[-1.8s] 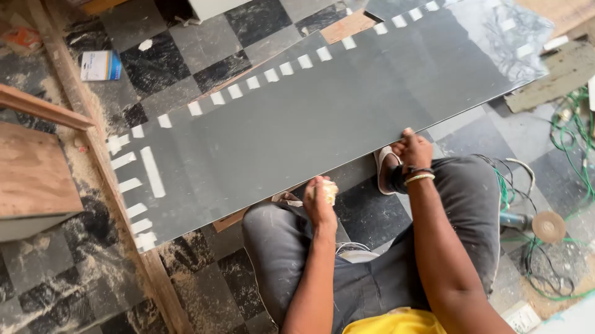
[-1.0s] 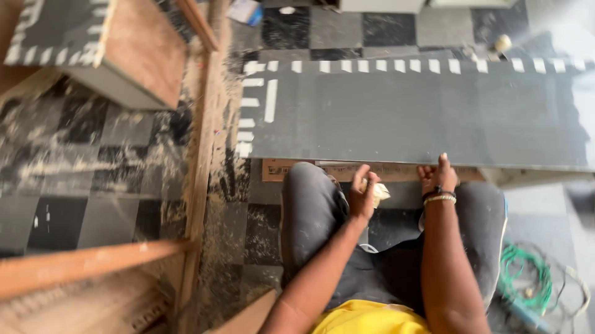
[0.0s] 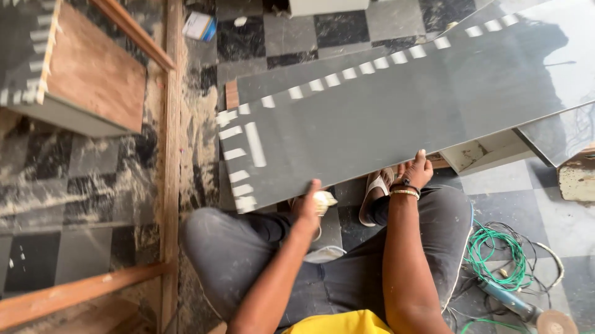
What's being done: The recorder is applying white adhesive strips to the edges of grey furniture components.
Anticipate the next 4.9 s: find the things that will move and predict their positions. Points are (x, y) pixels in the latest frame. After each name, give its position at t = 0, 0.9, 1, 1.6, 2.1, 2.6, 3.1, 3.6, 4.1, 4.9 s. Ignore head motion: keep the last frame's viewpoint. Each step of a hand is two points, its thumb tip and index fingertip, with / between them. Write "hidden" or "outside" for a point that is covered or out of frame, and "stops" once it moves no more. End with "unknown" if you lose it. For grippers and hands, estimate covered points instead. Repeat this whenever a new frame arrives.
long grey laminated panel: (414, 104) (365, 139) stops
crumpled ball of masking tape: (323, 201) (326, 218) (323, 224) (308, 225) (310, 233) (307, 245) hidden hidden hidden hidden
left hand: (314, 182)/(319, 184) (305, 206)/(329, 192) (298, 223)/(314, 207) (288, 236)/(276, 221) (282, 228)/(275, 219) (282, 217)/(280, 222) (299, 250)/(295, 247) (294, 224)/(292, 212) (280, 217)/(280, 218) (269, 219)/(271, 222)
right hand: (425, 151)/(426, 152) (314, 236)/(315, 212) (313, 230)/(312, 214) (299, 225)/(297, 220) (298, 236)/(297, 231) (294, 250)/(296, 243) (299, 233)/(305, 239) (308, 224)/(313, 225) (302, 245)/(302, 236) (304, 253)/(303, 240)

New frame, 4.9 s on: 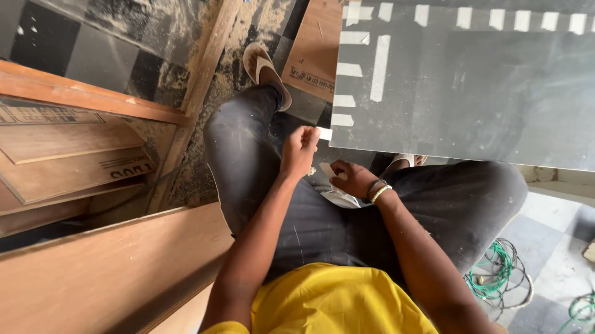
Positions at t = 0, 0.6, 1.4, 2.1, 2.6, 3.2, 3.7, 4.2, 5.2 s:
crumpled ball of masking tape: hidden hidden (349, 168) (343, 174) (339, 173) (335, 173) (339, 170) (340, 169) (345, 177)
left hand: (321, 130)/(319, 134) (332, 149)/(324, 152) (335, 165)/(331, 165) (340, 164)/(335, 161) (316, 145)/(313, 144) (347, 122)/(345, 113) (348, 119)/(346, 120) (353, 120)/(348, 119) (339, 119)/(341, 122)
right hand: (332, 180)/(334, 167) (334, 181)/(339, 157) (335, 177)/(345, 151) (344, 151)/(342, 165) (328, 177)/(333, 175) (330, 159)/(338, 152) (336, 156)/(335, 150) (338, 156)/(336, 152) (343, 164)/(340, 154)

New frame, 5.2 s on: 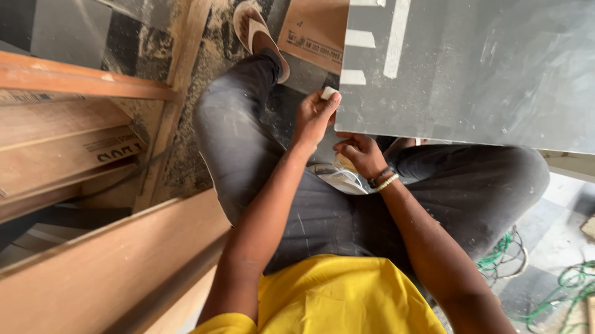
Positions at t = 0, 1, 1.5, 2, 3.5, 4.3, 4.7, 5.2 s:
long grey laminated panel: (483, 67) (483, 67) (483, 67) (483, 67) (510, 51) (534, 42) (498, 64) (474, 67)
crumpled ball of masking tape: (345, 160) (339, 158) (336, 148) (334, 152) (336, 148) (350, 150) (346, 148) (353, 172)
white tape strip: (353, 77) (353, 77) hidden hidden hidden (318, 62) (324, 80) (327, 110)
left hand: (336, 98)/(338, 100) (338, 94)/(330, 87) (342, 79)/(335, 82) (340, 85)/(332, 85) (300, 77)/(311, 74) (309, 72)/(323, 75) (311, 84)/(313, 87) (313, 112)/(319, 116)
right hand: (342, 146)/(338, 134) (324, 153)/(334, 155) (339, 126)/(329, 136) (337, 130)/(329, 136) (337, 126)/(329, 131) (348, 129)/(342, 134) (358, 121)/(344, 136) (360, 151)/(352, 160)

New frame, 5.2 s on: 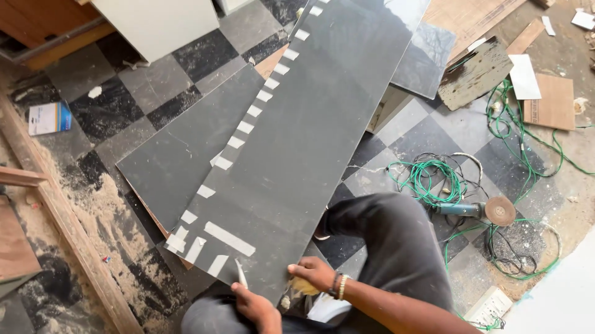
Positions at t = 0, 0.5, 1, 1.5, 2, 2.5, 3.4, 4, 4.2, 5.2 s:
long grey laminated panel: (302, 139) (315, 132) (324, 120) (314, 126) (316, 126) (314, 145) stops
crumpled ball of masking tape: (303, 285) (310, 286) (303, 285) (326, 282) (322, 270) (314, 290) (222, 255) (222, 256) (221, 256) (233, 262)
white tape strip: (218, 265) (218, 265) (218, 265) (218, 265) (218, 265) (218, 265) (218, 265) (209, 282) (213, 278) (193, 282)
white tape strip: (241, 273) (247, 275) (251, 257) (244, 262) (247, 267) (293, 290) hidden hidden hidden hidden
left hand: (234, 283)/(245, 274) (237, 287)/(248, 278) (242, 273)/(250, 268) (237, 277)/(250, 271) (245, 278)/(251, 271) (279, 291)/(279, 283) (207, 247)/(196, 242) (207, 249)/(203, 238) (206, 249)/(202, 239) (243, 262)/(240, 265)
right hand: (290, 269)/(296, 276) (298, 271)/(300, 279) (297, 264)/(300, 268) (317, 266)/(315, 268) (320, 252)/(316, 247) (311, 279)/(300, 266) (246, 274)/(238, 246) (246, 263)/(240, 246) (247, 250)/(247, 246) (245, 317)/(240, 282)

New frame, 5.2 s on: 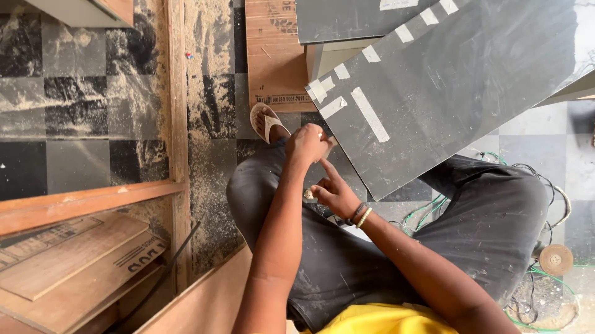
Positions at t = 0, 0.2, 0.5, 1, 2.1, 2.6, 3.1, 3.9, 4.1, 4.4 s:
crumpled ball of masking tape: (321, 137) (308, 131) (288, 121) (318, 121) hidden (314, 128) (298, 147) (285, 127) (284, 119) (314, 118)
white tape strip: (333, 108) (333, 108) (333, 108) (330, 112) (325, 112) (324, 118) (304, 132) (269, 101) (280, 95) hidden
white tape strip: (314, 125) (309, 123) (302, 120) hidden hidden hidden hidden hidden hidden hidden
left hand: (332, 143)/(323, 144) (324, 133)/(319, 134) (284, 112)/(278, 92) (312, 105)/(315, 115) (325, 122)/(318, 127) (325, 110)/(319, 131) (305, 134)/(300, 137) (271, 115)/(260, 94) (267, 107)/(276, 101) (294, 95)/(308, 104)
right hand: (313, 188)/(318, 158) (321, 197)/(319, 176) (337, 198)/(331, 189) (342, 113)/(341, 102) (341, 103)/(343, 103) (321, 139)/(316, 132) (313, 205)/(307, 198) (341, 214)/(332, 207) (344, 183)/(337, 177) (339, 104)/(336, 91)

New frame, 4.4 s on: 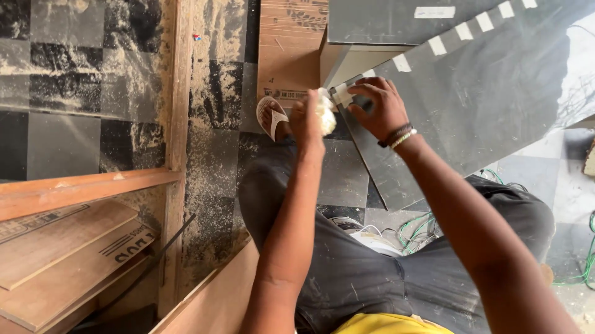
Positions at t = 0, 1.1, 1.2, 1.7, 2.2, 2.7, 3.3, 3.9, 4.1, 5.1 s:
crumpled ball of masking tape: (324, 117) (337, 120) (337, 120) (336, 119) (336, 120) (333, 113) (330, 103) (307, 98) (306, 98) (312, 99)
left hand: (306, 91)/(319, 102) (327, 101)/(335, 94) (327, 100)/(335, 93) (326, 102)/(333, 91) (328, 104)/(337, 98) (312, 103)/(318, 99) (313, 85)/(328, 79) (290, 75)/(292, 75) (295, 73)/(293, 75) (308, 69)/(309, 73)
right hand: (354, 106)/(353, 92) (346, 97)/(346, 92) (343, 100)/(344, 94) (325, 67)/(330, 66) (318, 58)/(324, 61) (245, 95)/(247, 96) (344, 121)/(340, 97) (352, 79)/(353, 66) (352, 80)/(355, 70) (348, 78)/(351, 75)

